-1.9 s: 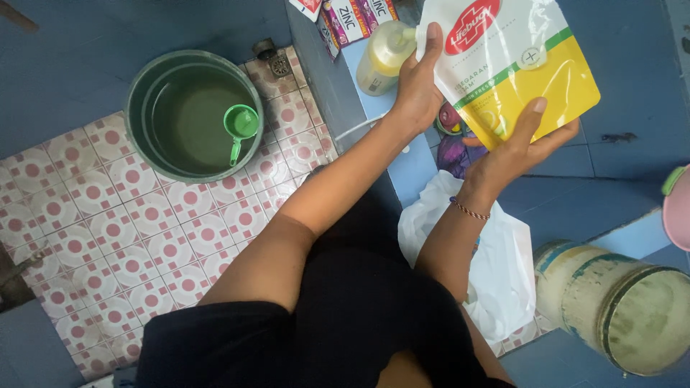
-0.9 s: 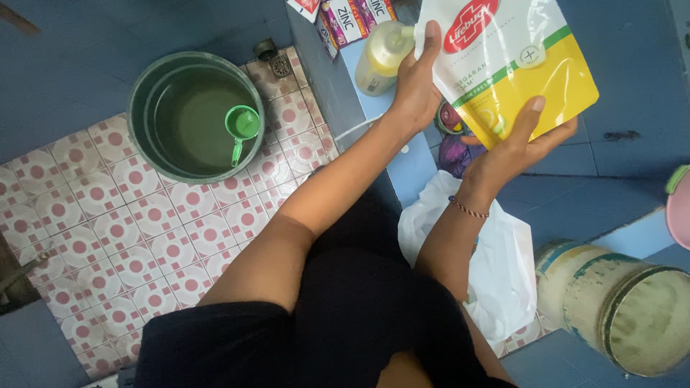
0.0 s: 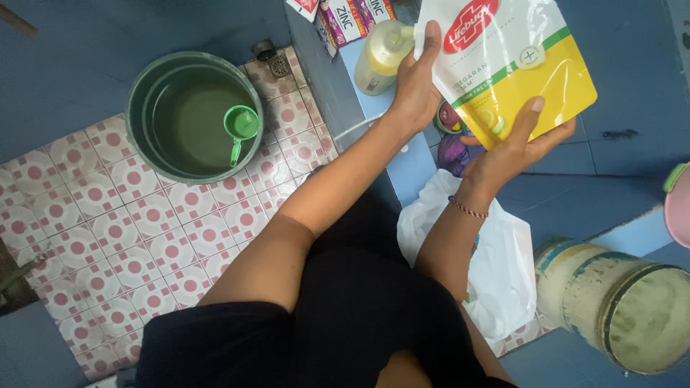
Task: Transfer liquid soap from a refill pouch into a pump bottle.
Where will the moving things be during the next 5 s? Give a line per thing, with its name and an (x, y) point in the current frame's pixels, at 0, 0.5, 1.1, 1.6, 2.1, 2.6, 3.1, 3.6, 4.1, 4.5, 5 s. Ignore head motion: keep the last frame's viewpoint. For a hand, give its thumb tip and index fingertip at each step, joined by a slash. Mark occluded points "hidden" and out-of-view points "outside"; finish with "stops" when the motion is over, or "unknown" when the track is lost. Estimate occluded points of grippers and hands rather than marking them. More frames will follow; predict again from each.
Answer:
white and yellow Lifebuoy soap refill pouch: (503, 56) (503, 57) (504, 57) (502, 59) (499, 59) (480, 67) (471, 71) (467, 73) (501, 64) (513, 63) (525, 77)
left hand: (430, 30)/(444, 22) (431, 30)/(443, 23) (432, 29)/(444, 21) (431, 31)/(441, 24) (431, 31)/(441, 26) (432, 36)/(437, 36) (437, 43)/(443, 38) (441, 50)/(449, 49) (486, 48)/(495, 45) (482, 51)/(486, 72) (499, 54)/(508, 66)
right hand: (542, 103)/(567, 95) (542, 103)/(569, 97) (543, 103)/(568, 97) (543, 103)/(560, 95) (543, 102)/(553, 97) (523, 105)/(519, 98) (508, 105)/(489, 99) (498, 108)/(481, 104) (507, 116)/(487, 98) (522, 121)/(511, 103) (530, 131)/(519, 100)

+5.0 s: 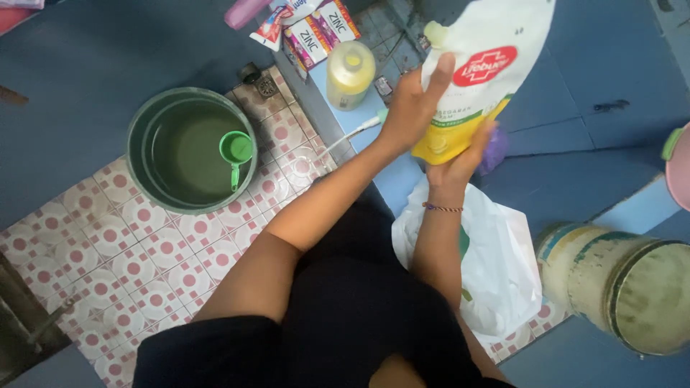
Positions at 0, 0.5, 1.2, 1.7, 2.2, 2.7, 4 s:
white and yellow Lifebuoy soap refill pouch: (481, 75) (518, 80) (563, 76) (591, 67) (425, 58) (462, 34) outside
left hand: (445, 60)/(461, 68) (467, 67)/(484, 40) (411, 53)/(437, 39) outside (376, 10)/(387, 8) (377, 28)/(386, 19) (362, 25)/(366, 20)
right hand: (497, 126)/(484, 97) (518, 147)/(510, 120) (542, 151)/(542, 123) (556, 132)/(534, 105) (468, 97)/(456, 73) (519, 56)/(549, 27) (510, 24)/(527, 6)

